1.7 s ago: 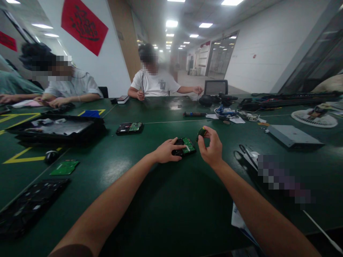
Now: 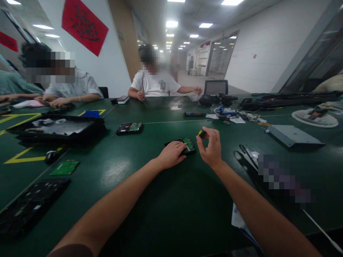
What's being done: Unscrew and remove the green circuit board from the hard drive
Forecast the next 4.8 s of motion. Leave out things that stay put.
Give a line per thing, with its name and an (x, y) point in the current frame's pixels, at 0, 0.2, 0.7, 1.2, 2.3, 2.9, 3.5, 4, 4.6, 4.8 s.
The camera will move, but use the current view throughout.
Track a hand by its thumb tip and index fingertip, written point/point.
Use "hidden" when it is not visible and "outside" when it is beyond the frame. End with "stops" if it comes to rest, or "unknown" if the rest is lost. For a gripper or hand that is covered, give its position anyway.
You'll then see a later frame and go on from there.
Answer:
left hand: (186, 156)/(188, 147) (186, 156)/(188, 148) (188, 155)/(189, 151) (183, 151)/(186, 149) (186, 160)/(186, 147) (188, 162)/(185, 156) (188, 161)/(185, 158) (187, 160)/(185, 157) (184, 159)/(184, 145) (184, 157)/(184, 145)

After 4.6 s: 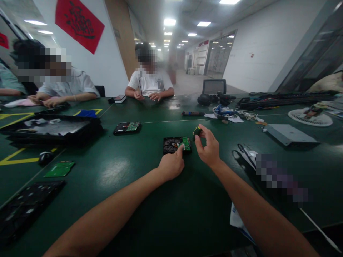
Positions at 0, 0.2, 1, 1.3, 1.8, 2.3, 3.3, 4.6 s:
left hand: (183, 159)/(183, 145) (182, 157)/(182, 145) (183, 157)/(185, 147) (182, 157)/(185, 147) (182, 157)/(185, 146) (182, 157)/(185, 147) (183, 159)/(179, 161) (183, 159)/(178, 161)

